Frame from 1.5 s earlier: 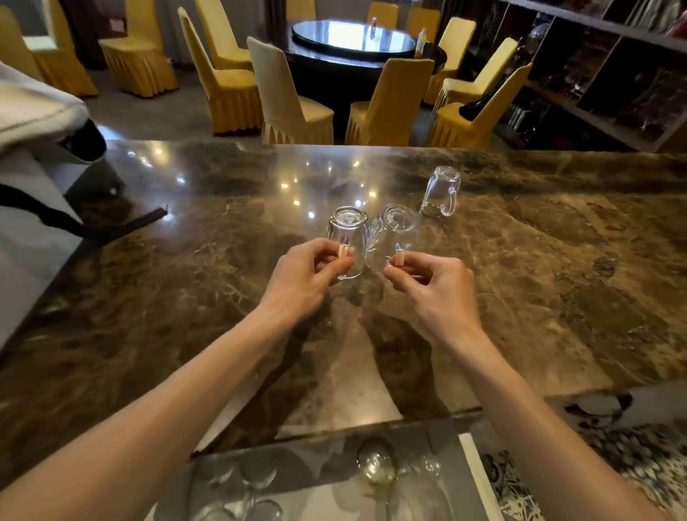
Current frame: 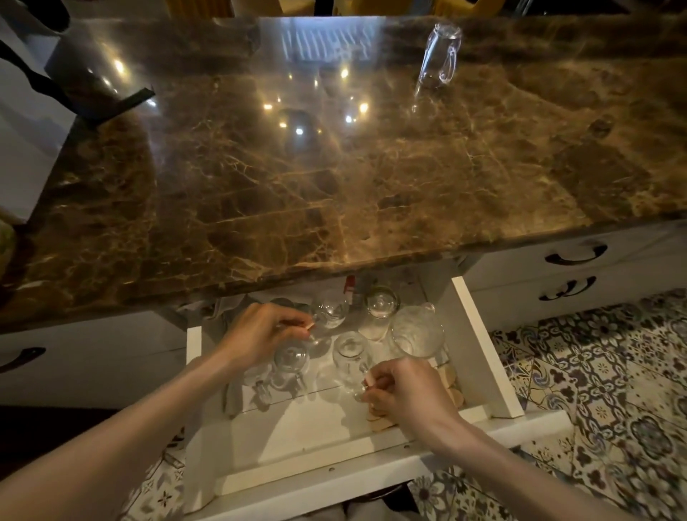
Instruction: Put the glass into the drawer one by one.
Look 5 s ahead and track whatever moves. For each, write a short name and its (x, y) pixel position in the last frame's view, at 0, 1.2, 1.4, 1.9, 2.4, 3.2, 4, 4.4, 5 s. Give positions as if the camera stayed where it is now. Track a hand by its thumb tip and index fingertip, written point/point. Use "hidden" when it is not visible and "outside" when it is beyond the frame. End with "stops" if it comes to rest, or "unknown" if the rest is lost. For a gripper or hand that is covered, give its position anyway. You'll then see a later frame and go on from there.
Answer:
clear glass mug: (328, 312) (321, 320) stops
clear glass mug: (352, 358) (327, 358) stops
clear glass mug: (439, 56) (439, 56) (439, 56) (439, 56) (439, 56) (439, 55) (413, 97) (381, 243) (368, 329)
left hand: (311, 335)/(316, 322) (301, 315)/(304, 316) (289, 321)/(294, 322) (331, 219)/(339, 205) (336, 200)/(317, 173) (336, 197)/(319, 174) (333, 197)/(318, 167) stops
right hand: (361, 392)/(371, 396) (335, 397)/(341, 383) (334, 397)/(344, 379) (374, 270)/(375, 256) (428, 87)/(449, 71) (443, 59)/(449, 63) (424, 123)/(429, 115) (388, 286)/(392, 270) (358, 368)/(365, 355)

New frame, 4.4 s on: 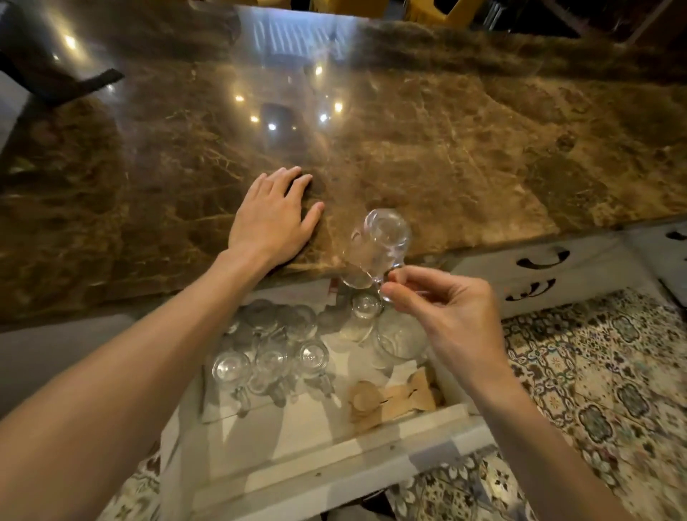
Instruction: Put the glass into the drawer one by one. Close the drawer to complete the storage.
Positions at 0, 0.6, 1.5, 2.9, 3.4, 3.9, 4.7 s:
clear glass mug: (376, 248) (356, 334) (342, 350) (340, 336) (340, 336) (340, 336) hidden
white drawer with black handle: (322, 389) (322, 389) (322, 389) (322, 389) (315, 368) (309, 349) (336, 323)
left hand: (319, 202)/(305, 170) (320, 203)/(306, 170) (320, 204)/(308, 170) (326, 214)/(311, 183) unknown
right hand: (383, 293)/(387, 276) (346, 374)/(353, 360) (348, 377)/(350, 376) (401, 486)/(386, 497) unknown

